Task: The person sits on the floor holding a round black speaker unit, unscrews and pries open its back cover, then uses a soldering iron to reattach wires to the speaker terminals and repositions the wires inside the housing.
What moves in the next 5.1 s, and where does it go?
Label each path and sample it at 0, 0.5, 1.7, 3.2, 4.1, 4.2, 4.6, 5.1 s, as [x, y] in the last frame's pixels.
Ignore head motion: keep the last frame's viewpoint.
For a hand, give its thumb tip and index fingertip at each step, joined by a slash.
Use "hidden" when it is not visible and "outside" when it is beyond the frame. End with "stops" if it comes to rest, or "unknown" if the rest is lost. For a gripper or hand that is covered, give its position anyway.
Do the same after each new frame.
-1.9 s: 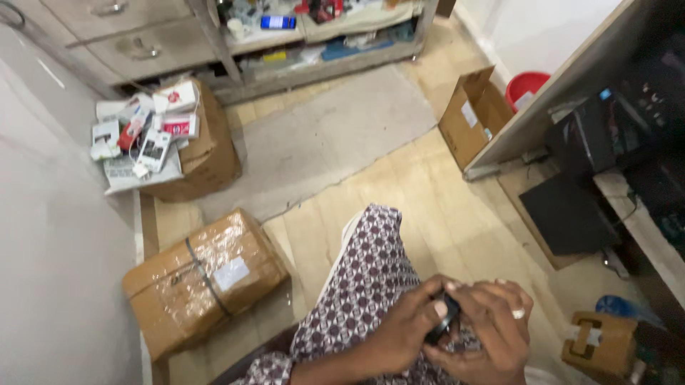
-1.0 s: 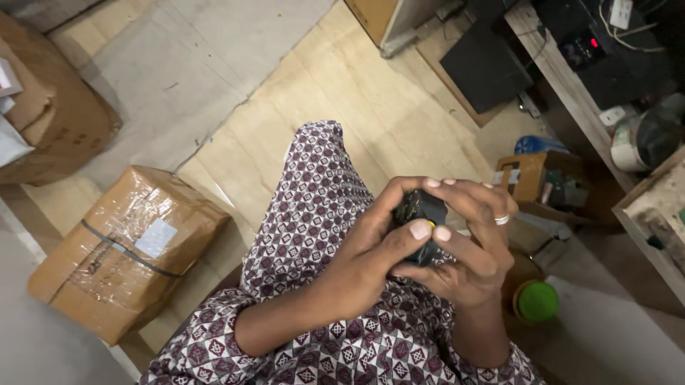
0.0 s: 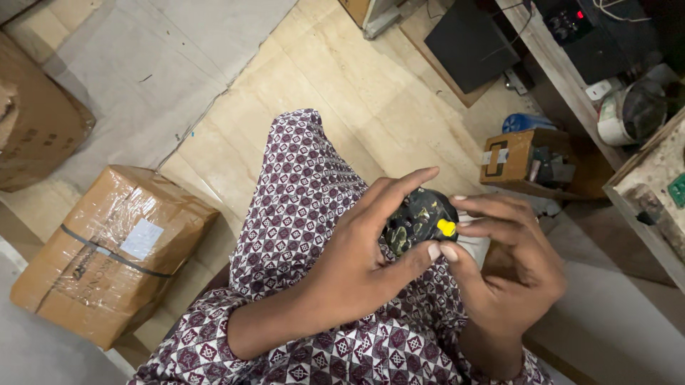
round black speaker housing: [421, 222] [424, 224] [413, 211] [393, 235] [390, 219] [390, 218] [388, 216] [381, 211]
small yellow plug with wires: [446, 228] [455, 229] [434, 217] [415, 220] [406, 206] [406, 206] [406, 225] hidden
left hand: [438, 250]/[434, 169] [437, 251]/[435, 177] [419, 230]/[413, 177] [405, 218]/[413, 220] [393, 198]/[417, 208] [392, 197]/[415, 205] [396, 210]/[397, 220] [390, 205]/[383, 201]
right hand: [437, 237]/[462, 224] [451, 240]/[467, 227] [435, 221]/[441, 218] [418, 227]/[419, 216] [407, 218]/[418, 213] [407, 217]/[417, 213] [407, 231]/[403, 209] [402, 217]/[405, 200]

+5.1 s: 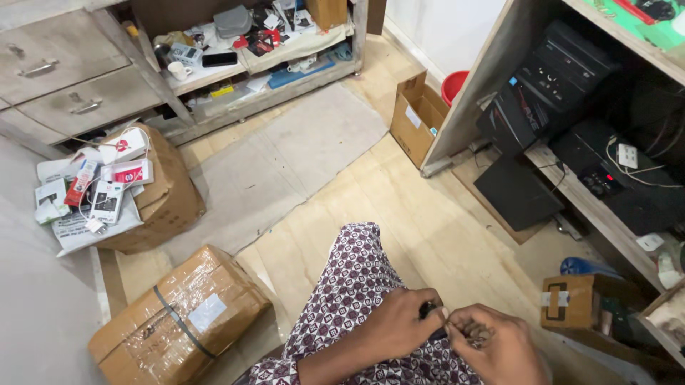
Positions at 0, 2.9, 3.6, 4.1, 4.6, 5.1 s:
round black speaker housing: [433, 319] [496, 276] [531, 286] [535, 293] [533, 294] [534, 299]
yellow and blue soldering iron: hidden outside outside [610, 377] [606, 376] [596, 371]
left hand: [442, 313]/[436, 311] [488, 252]/[509, 260] [546, 276]/[533, 261] [556, 295]/[543, 269] [552, 297]/[539, 268] [553, 302]/[541, 272]
right hand: [453, 332]/[456, 315] outside outside outside outside outside

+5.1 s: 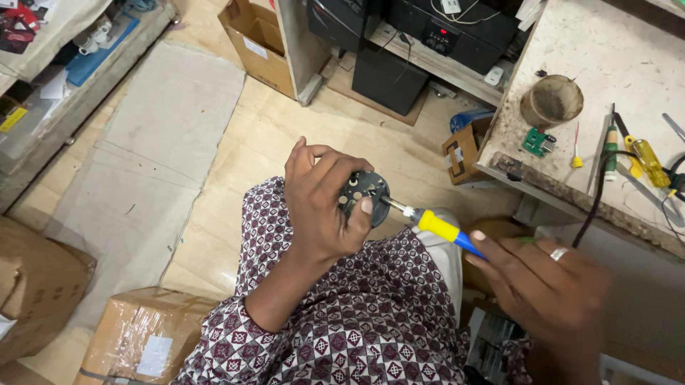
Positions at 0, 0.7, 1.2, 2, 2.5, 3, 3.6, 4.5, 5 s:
round black speaker housing: [364, 199] [363, 200] [361, 202] [365, 204] [364, 204] [359, 203] [360, 203] [308, 197] [255, 235]
yellow and blue soldering iron: [441, 228] [439, 228] [436, 230] [427, 225] [429, 226] [431, 227] [432, 231] hidden hidden
left hand: [374, 196]/[365, 169] [374, 199]/[365, 171] [372, 200]/[364, 171] [374, 201]/[368, 173] [377, 205]/[370, 174] [367, 198]/[363, 173] [371, 198]/[365, 174] [278, 169]/[320, 173] [222, 214]/[269, 209]
right hand: [475, 256]/[481, 236] [476, 257]/[479, 233] [472, 261]/[477, 236] [462, 255]/[472, 234] [464, 253]/[475, 231] [464, 258]/[477, 235] [466, 262]/[477, 243] outside outside

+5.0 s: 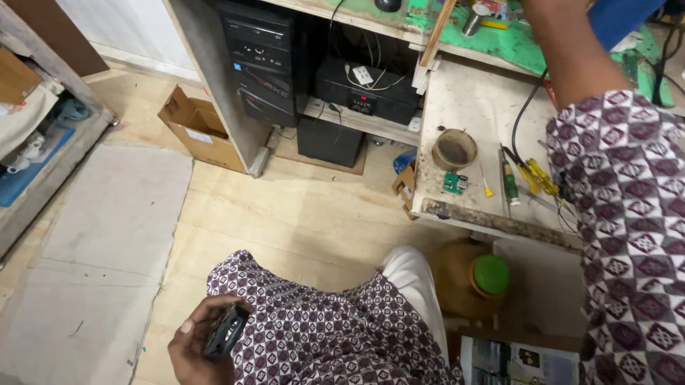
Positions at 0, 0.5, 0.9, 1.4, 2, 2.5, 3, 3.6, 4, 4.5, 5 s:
round black speaker housing: [226, 330] [248, 321] [271, 305] [279, 305] [270, 314] [278, 317] [284, 320] [287, 319] [282, 315] stops
small yellow plug with wires: [488, 192] [488, 192] [489, 193] [421, 297] [327, 316] [316, 313] [305, 314] [306, 310] [305, 304] [300, 299] [300, 302]
left hand: [187, 319]/[236, 298] [213, 305]/[259, 288] [234, 287]/[284, 275] [239, 299]/[289, 276] [251, 316]/[273, 278] [266, 320]/[278, 285] [278, 323]/[285, 286] [286, 318]/[287, 286] [276, 316]/[280, 283] [272, 307]/[274, 279] [275, 306]/[277, 281]
right hand: [489, 49]/[503, 48] [536, 78]/[550, 75] [490, 195]/[504, 196] [433, 300]/[443, 286] [336, 318]/[340, 298] [324, 314]/[329, 299] [322, 318]/[321, 304] [321, 312]/[322, 298] [319, 304]/[320, 294] [311, 298]/[311, 289] [314, 302]/[314, 295]

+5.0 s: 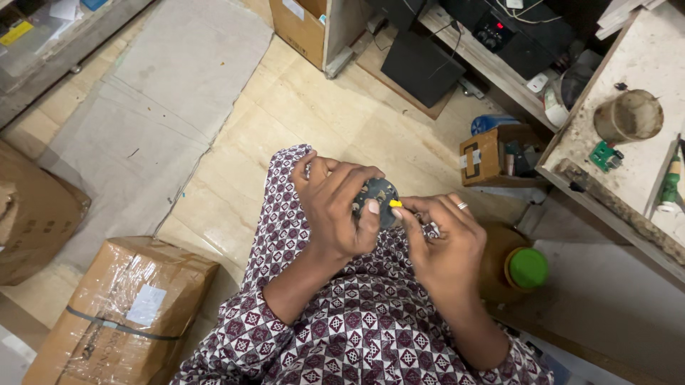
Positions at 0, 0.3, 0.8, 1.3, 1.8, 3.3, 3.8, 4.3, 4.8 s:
round black speaker housing: [376, 204] [374, 202] [368, 201] [333, 218] [320, 238] [327, 248] [326, 250] [325, 251] [321, 248]
small yellow plug with wires: [395, 203] [392, 199] [383, 198] [346, 220] [330, 236] [333, 245] stops
left hand: [376, 195]/[376, 174] [374, 194]/[374, 172] [360, 197]/[366, 171] [320, 200]/[340, 197] [308, 209]/[326, 215] [320, 225]/[330, 234] [322, 224]/[332, 234] [322, 226]/[334, 233] [315, 222]/[329, 226]
right hand: [402, 211]/[406, 204] [396, 204]/[402, 197] [389, 203]/[392, 198] [352, 222]/[363, 210] [327, 237]/[320, 225] [335, 250]/[324, 236] stops

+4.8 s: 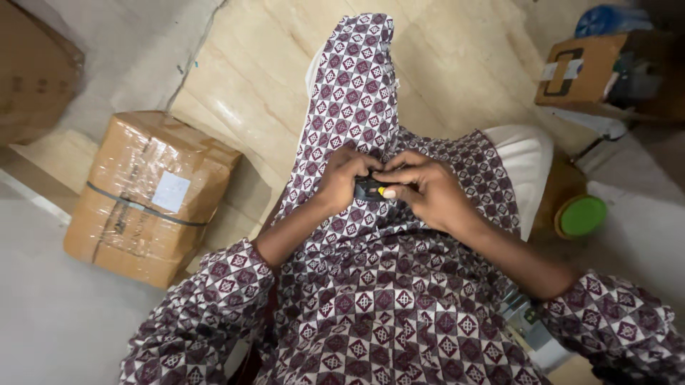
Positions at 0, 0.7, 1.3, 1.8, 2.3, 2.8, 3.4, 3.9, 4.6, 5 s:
round black speaker housing: [369, 188] [399, 213] [436, 239] [435, 238] [463, 253] [465, 261] [490, 244] [494, 230] [489, 218] [489, 218]
small yellow plug with wires: [381, 191] [419, 216] [459, 247] [464, 248] [495, 263] [500, 268] [508, 240] [507, 217] [501, 206] [502, 205]
left hand: [368, 157]/[383, 161] [388, 185]/[417, 193] [431, 215]/[452, 216] [415, 190]/[458, 215] [439, 199]/[482, 227] [442, 212]/[470, 230] [500, 215]/[528, 216] [493, 193]/[504, 192] [478, 176]/[499, 186] [474, 171]/[499, 183]
right hand: [386, 194]/[374, 177] [427, 220]/[426, 209] [470, 257]/[471, 243] [469, 264]/[478, 243] [481, 251]/[510, 255] [482, 276]/[511, 260] [503, 226]/[519, 205] [522, 198]/[513, 196] [511, 187]/[512, 189] [515, 184]/[510, 184]

